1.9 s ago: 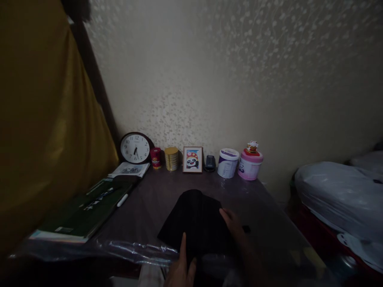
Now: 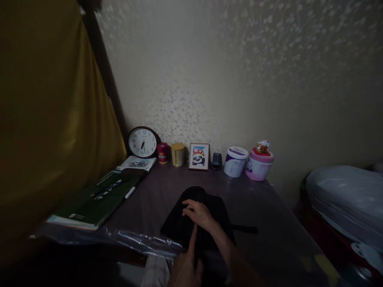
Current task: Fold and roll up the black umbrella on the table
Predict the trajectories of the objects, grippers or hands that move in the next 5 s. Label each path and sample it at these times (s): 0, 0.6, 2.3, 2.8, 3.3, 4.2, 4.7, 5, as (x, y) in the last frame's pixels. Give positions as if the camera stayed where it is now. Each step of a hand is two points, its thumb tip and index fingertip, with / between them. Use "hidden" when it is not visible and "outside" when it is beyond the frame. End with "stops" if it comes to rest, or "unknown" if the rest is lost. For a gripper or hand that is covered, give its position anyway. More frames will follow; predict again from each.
black folding umbrella: (194, 223) (192, 220) hidden hidden (210, 221) (204, 222) stops
right hand: (185, 210)/(181, 204) (195, 194)/(190, 191) unknown

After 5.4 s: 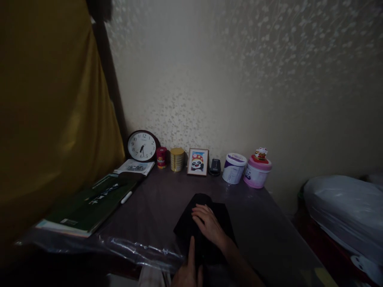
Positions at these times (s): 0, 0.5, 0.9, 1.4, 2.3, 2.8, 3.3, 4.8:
right hand: (195, 217)/(191, 216) (189, 211)/(187, 212) (190, 225)/(185, 226) (230, 220)/(228, 219) (216, 199)/(215, 206) (196, 199)/(196, 202) (191, 200)/(190, 204) (226, 213)/(223, 211)

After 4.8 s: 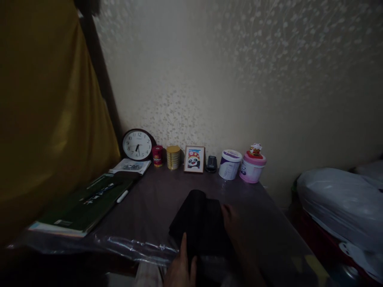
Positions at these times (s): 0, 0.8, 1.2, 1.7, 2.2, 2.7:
right hand: (221, 207)/(218, 205) (212, 206)/(209, 206) (189, 199)/(190, 195) (182, 205)/(184, 200) (183, 213)/(178, 214) (191, 193)/(188, 190)

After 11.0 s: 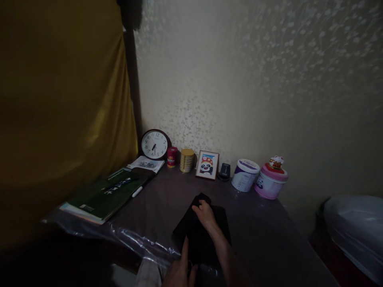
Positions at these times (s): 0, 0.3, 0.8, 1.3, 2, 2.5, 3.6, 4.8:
right hand: (194, 206)/(197, 200) (193, 207)/(195, 201) (187, 213)/(185, 211) (201, 211)/(195, 206) (187, 235)/(179, 232) (231, 226)/(228, 225) (197, 206)/(198, 201) (201, 218)/(195, 216)

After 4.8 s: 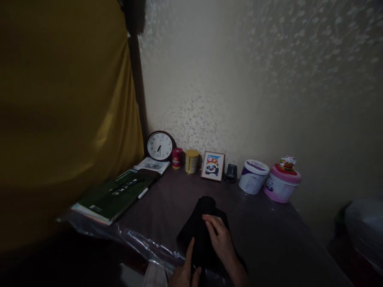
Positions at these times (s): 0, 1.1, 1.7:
right hand: (206, 222)/(200, 219) (215, 219)/(211, 211) (207, 246)/(202, 235)

